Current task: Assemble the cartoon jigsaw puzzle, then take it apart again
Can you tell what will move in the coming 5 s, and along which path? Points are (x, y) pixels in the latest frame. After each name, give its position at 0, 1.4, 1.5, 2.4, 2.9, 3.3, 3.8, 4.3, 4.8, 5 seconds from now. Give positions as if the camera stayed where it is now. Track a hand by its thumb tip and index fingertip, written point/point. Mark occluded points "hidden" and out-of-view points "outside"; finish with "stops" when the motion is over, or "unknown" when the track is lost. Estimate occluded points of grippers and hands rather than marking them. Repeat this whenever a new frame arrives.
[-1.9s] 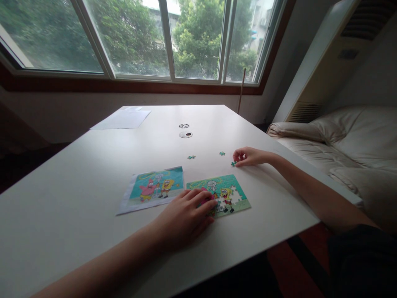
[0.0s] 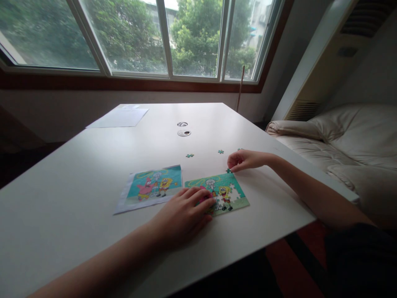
green jigsaw piece: (228, 171) (229, 184) (229, 185) hidden hidden hidden hidden hidden hidden hidden
green jigsaw piece: (240, 150) (240, 150) (240, 150) (240, 150) (241, 149) (241, 151) (241, 155) (234, 168) (224, 179) (224, 183)
right hand: (233, 173)/(231, 171) (232, 187)/(230, 186) (231, 187)/(230, 186) (240, 155)/(242, 154) (245, 151)/(242, 149) (246, 152)/(243, 149) (244, 157)/(243, 155) (238, 171)/(238, 167) (228, 180)/(225, 178) (227, 183)/(222, 183)

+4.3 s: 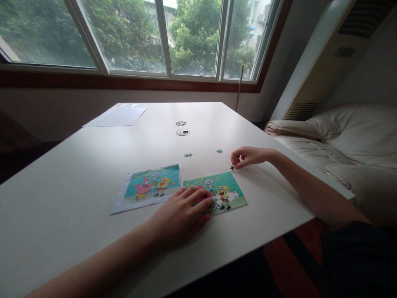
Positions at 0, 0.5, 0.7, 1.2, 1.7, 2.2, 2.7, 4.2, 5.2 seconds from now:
green jigsaw piece: (233, 167) (222, 178) (222, 183) (216, 197) (214, 199) hidden hidden hidden hidden
green jigsaw piece: (219, 151) (219, 151) (219, 151) (219, 151) (219, 151) (219, 151) (219, 151) (236, 194) (235, 194)
left hand: (208, 216)/(217, 203) (209, 220)/(215, 209) (209, 218)/(214, 210) (208, 218)/(214, 210) (208, 217)/(214, 210) (208, 219)/(214, 211) (210, 221)/(220, 204) stops
right hand: (237, 170)/(237, 167) (226, 179)/(223, 178) (225, 183)/(220, 183) (220, 196)/(216, 195) (219, 199)/(215, 197) (220, 187)/(218, 186) (225, 155)/(219, 151) (237, 198)/(237, 193) (236, 197)/(232, 194)

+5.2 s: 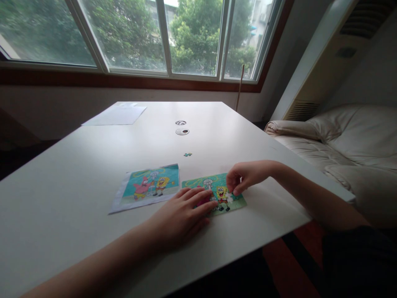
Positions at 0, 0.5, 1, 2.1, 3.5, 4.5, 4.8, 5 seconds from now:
green jigsaw piece: (187, 155) (187, 155) (187, 155) (187, 155) (225, 184) (223, 192) stops
right hand: (235, 197)/(231, 194) (236, 197)/(234, 192) (239, 192)/(239, 184) (190, 159)/(191, 156) (229, 186)/(222, 185) (226, 193)/(224, 194) stops

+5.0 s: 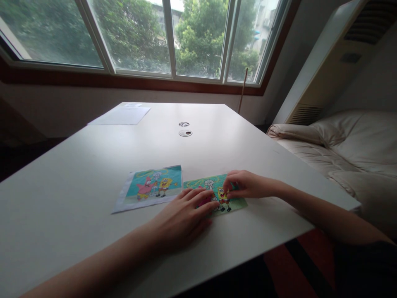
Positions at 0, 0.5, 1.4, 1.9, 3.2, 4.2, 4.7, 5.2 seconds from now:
cartoon jigsaw puzzle: (215, 195) (214, 197) (212, 187) (212, 186) (261, 164) (264, 162) stops
cartoon reference picture sheet: (150, 187) (150, 187) (150, 187) (150, 187) (150, 187) (161, 181) (203, 146) (226, 145)
left hand: (209, 220)/(222, 206) (193, 213)/(191, 183) (191, 204)/(189, 174) (182, 235)/(192, 204) (266, 191)/(256, 170) (133, 218)/(145, 194) (199, 174)/(196, 160) (184, 176)/(181, 162)
right hand: (229, 197)/(227, 195) (244, 206)/(227, 174) (239, 194)/(226, 167) (240, 191)/(229, 173) (280, 164)/(272, 157) (243, 169)/(236, 156) (208, 161)/(206, 154) unknown

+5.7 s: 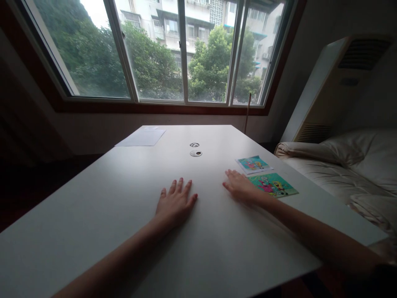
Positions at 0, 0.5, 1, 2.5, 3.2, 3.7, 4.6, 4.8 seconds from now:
cartoon jigsaw puzzle: (272, 185) (272, 185) (272, 185) (272, 185) (272, 185) (236, 190) (199, 195) (196, 197)
right hand: (223, 182)/(226, 171) (210, 191)/(216, 177) (210, 191)/(216, 176) unknown

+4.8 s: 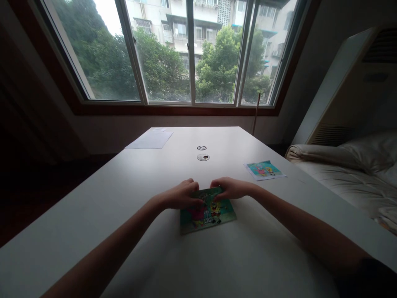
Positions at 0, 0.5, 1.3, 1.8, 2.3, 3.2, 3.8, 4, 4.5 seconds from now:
cartoon jigsaw puzzle: (207, 209) (199, 210) (192, 219) (195, 220) (194, 219) (192, 222) (192, 223) (193, 221) (196, 217)
green jigsaw piece: hidden (215, 187) (209, 191) (209, 191) (210, 195) (208, 186) (216, 182) stops
left hand: (202, 204)/(199, 196) (202, 197)/(200, 198) (208, 197)/(204, 199) (206, 199)/(204, 196) (206, 196)/(204, 195) (206, 189)/(206, 189) (205, 205)/(204, 199) (204, 204)/(204, 202) (205, 198)/(204, 195)
right hand: (215, 200)/(211, 193) (215, 188)/(212, 188) (208, 190)/(207, 189) (206, 193)/(206, 193) (208, 193)/(208, 193) (209, 184)/(207, 180) (213, 212)/(209, 201) (212, 214)/(208, 203) (208, 205)/(208, 202)

